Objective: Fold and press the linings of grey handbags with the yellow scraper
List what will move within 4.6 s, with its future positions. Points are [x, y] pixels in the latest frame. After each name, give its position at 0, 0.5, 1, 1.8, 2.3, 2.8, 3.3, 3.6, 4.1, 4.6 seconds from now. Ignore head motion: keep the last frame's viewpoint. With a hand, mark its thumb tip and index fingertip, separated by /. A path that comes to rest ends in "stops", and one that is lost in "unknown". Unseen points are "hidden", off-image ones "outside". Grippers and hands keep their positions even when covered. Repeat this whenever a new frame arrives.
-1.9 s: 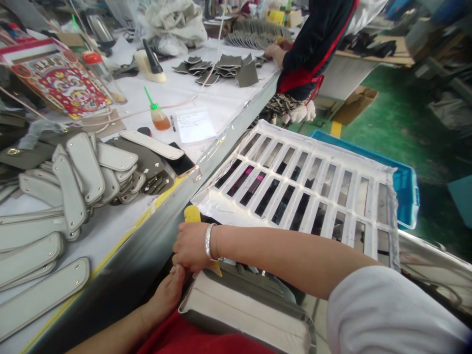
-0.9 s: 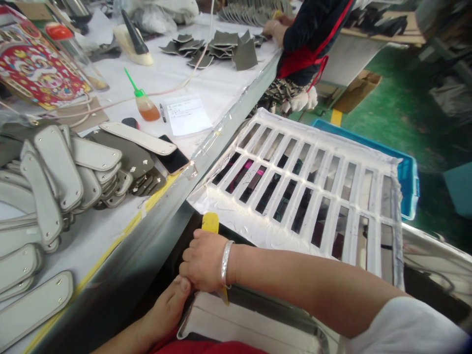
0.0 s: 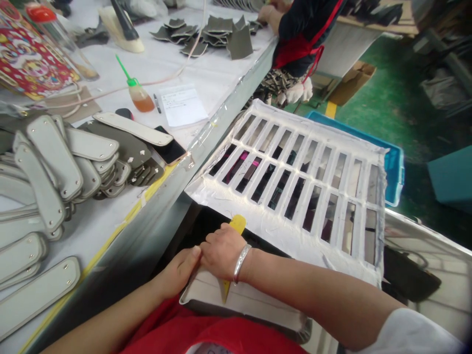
yellow scraper: [232, 252] [259, 280] outside outside outside outside [178, 335] [174, 343] outside outside
grey handbag: [247, 300] [235, 302] [230, 325] [240, 336] [232, 329] [233, 314] [244, 295] [249, 310] [246, 337] outside
left hand: [201, 247]/[202, 271] [184, 251]/[210, 258] [177, 288]/[194, 265] [148, 277]/[193, 264] [150, 279]/[189, 262] [165, 270]/[193, 252] [187, 260]/[201, 248] [214, 290]/[225, 265] unknown
right hand: [198, 255]/[208, 255] [229, 265]/[241, 268] outside unknown

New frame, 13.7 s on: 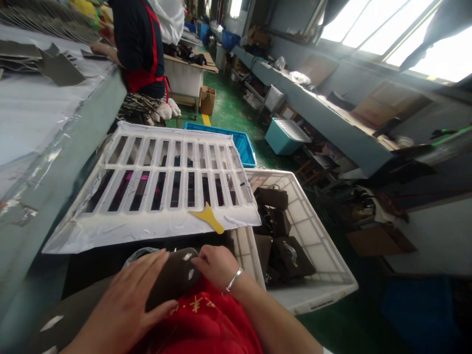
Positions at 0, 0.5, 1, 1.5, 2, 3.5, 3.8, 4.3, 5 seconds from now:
grey handbag: [144, 280] [149, 271] [148, 275] [145, 278] [142, 276] [101, 310] [100, 308] [101, 311] [106, 307]
grey oblong base panel with studs: [118, 300] [121, 292] [120, 295] [117, 298] [118, 293] [100, 303] [101, 301] [101, 302] [106, 299]
right hand: [194, 259]/[200, 265] [195, 261]/[202, 265] [196, 262]/[203, 265] [196, 262]/[202, 265] [199, 262]/[202, 264] outside/[50, 297] outside/[52, 296] outside/[52, 297] outside/[52, 298]

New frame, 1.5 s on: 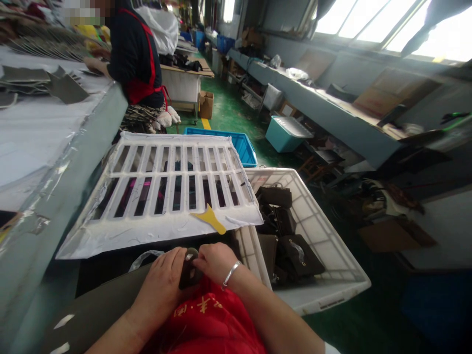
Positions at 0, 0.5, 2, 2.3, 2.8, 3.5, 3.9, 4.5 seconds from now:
grey handbag: [147, 277] [145, 276] [107, 308] [106, 306] [107, 309] [111, 305] [111, 304] [128, 305]
grey oblong base panel with studs: [122, 297] [123, 292] [106, 300] [106, 299] [107, 300] [111, 297] [110, 297] [128, 296]
left hand: [192, 281]/[187, 252] [193, 278]/[187, 249] [27, 338]/outside [34, 329]/outside [34, 331]/outside [55, 324]/[30, 353] [54, 319]/[43, 343] [106, 340]/[109, 282]
right hand: [195, 261]/[202, 264] [198, 262]/[202, 263] outside/[62, 297] outside/[64, 295] outside/[64, 297] outside/[64, 298] outside/[67, 291] [145, 317]/[143, 262]

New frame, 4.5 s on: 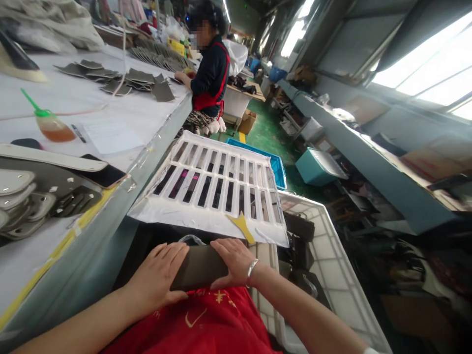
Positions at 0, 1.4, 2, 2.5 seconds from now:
left hand: [183, 292]/[187, 250] [174, 279]/[179, 247] [207, 289]/[202, 240] [178, 234]/[182, 221]
right hand: [212, 287]/[210, 243] [183, 268]/[194, 248] [212, 242]/[218, 249] [217, 237]/[219, 228]

